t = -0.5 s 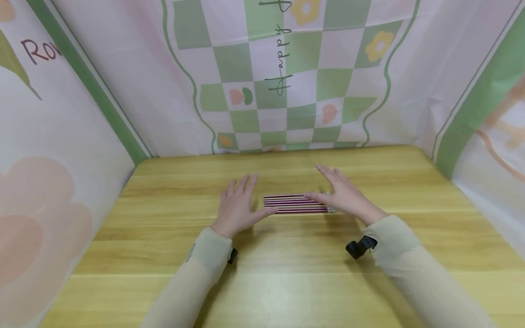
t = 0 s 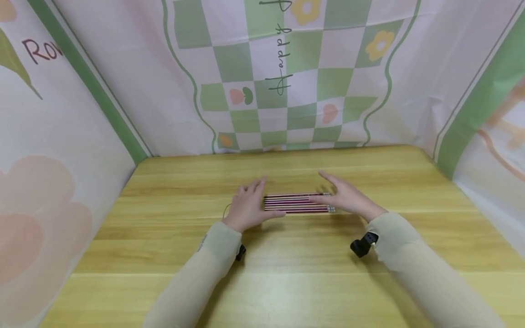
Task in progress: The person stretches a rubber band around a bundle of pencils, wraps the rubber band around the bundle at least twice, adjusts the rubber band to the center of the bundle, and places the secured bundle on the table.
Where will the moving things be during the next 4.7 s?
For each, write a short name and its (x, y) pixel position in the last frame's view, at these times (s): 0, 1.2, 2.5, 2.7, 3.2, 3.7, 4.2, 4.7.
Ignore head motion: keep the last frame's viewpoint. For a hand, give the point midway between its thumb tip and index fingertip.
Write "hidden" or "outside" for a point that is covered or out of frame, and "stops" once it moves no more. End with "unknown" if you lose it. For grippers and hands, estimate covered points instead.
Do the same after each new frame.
left hand: (286, 194) (287, 205) (286, 206) (285, 207) (286, 208) (285, 213) stops
right hand: (326, 184) (326, 205) (325, 204) (325, 205) (325, 207) (325, 208) (326, 210) (328, 211)

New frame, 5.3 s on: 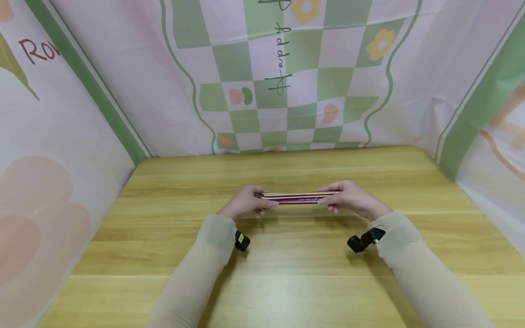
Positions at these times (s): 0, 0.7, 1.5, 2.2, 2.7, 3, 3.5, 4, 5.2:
thin tan rubber band: (230, 211) (230, 211) hidden hidden (236, 214) (239, 215) (237, 201) (246, 201) (274, 199)
left hand: (287, 201) (294, 194) (283, 191) (260, 194) (253, 219) (253, 224) (254, 201) (264, 196) (292, 199)

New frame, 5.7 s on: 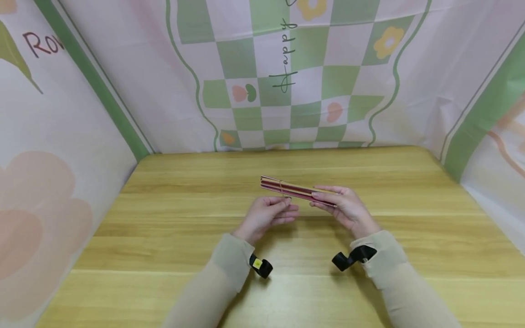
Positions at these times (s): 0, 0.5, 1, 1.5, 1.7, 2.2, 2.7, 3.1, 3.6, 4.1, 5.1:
bundle of red striped pencils: (299, 191) (297, 192) (296, 190) (296, 190) (296, 192) (299, 203) stops
thin tan rubber band: (281, 190) (282, 190) (283, 186) (279, 184) (277, 187) (276, 203) stops
left hand: (302, 203) (302, 203) (294, 193) (290, 189) (289, 191) (290, 202) (292, 208) (296, 209) (297, 210) (293, 211) (294, 207)
right hand: (326, 191) (322, 193) (320, 193) (320, 192) (320, 193) (322, 199) (324, 202) (324, 203) (324, 203) (325, 207) (325, 199)

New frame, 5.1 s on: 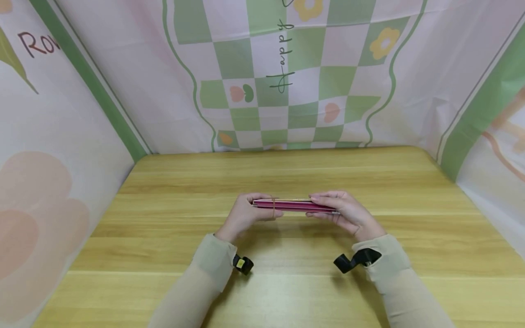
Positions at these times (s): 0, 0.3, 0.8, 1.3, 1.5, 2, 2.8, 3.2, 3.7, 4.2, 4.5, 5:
bundle of red striped pencils: (295, 206) (294, 204) (294, 201) (292, 197) (292, 196) (293, 194) (294, 189) (295, 195) (299, 199) stops
thin tan rubber band: (274, 207) (275, 203) (274, 199) (272, 194) (275, 194) (276, 191) (274, 185) (273, 194) (275, 198) (278, 203) stops
left hand: (291, 207) (291, 204) (292, 200) (296, 204) (297, 207) (295, 208) (282, 188) (280, 191) (285, 193) (292, 203) stops
right hand: (323, 199) (323, 198) (321, 196) (317, 194) (315, 193) (316, 191) (319, 188) (319, 191) (323, 194) (326, 197) stops

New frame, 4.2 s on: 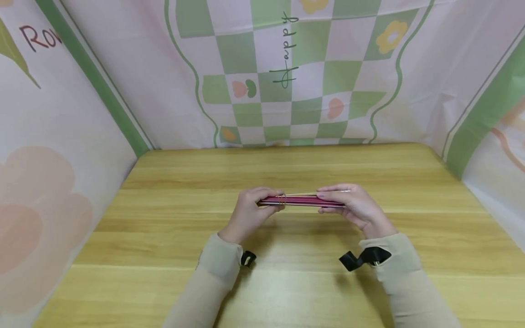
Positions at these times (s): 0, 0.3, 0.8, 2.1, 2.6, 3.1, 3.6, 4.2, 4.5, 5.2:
left hand: (295, 201) (296, 202) (295, 200) (295, 197) (289, 193) (287, 192) (290, 194) stops

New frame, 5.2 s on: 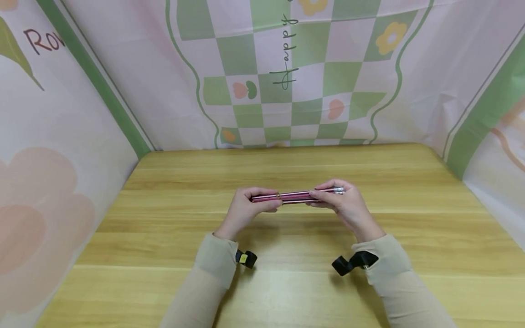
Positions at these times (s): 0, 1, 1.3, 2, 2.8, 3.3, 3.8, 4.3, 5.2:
bundle of red striped pencils: (297, 197) (296, 199) (296, 198) (295, 207) (297, 205) (296, 204) (296, 205) (295, 203) (295, 200)
thin tan rubber band: (280, 198) (279, 199) (278, 199) (281, 203) (284, 208) (283, 207) (284, 207) (285, 204) (290, 200)
left hand: (291, 198) (293, 200) (291, 202) (298, 212) (303, 210) (297, 208) (303, 208) (300, 207) (273, 197)
right hand: (325, 192) (320, 194) (321, 194) (309, 202) (313, 200) (313, 199) (312, 201) (313, 197) (327, 184)

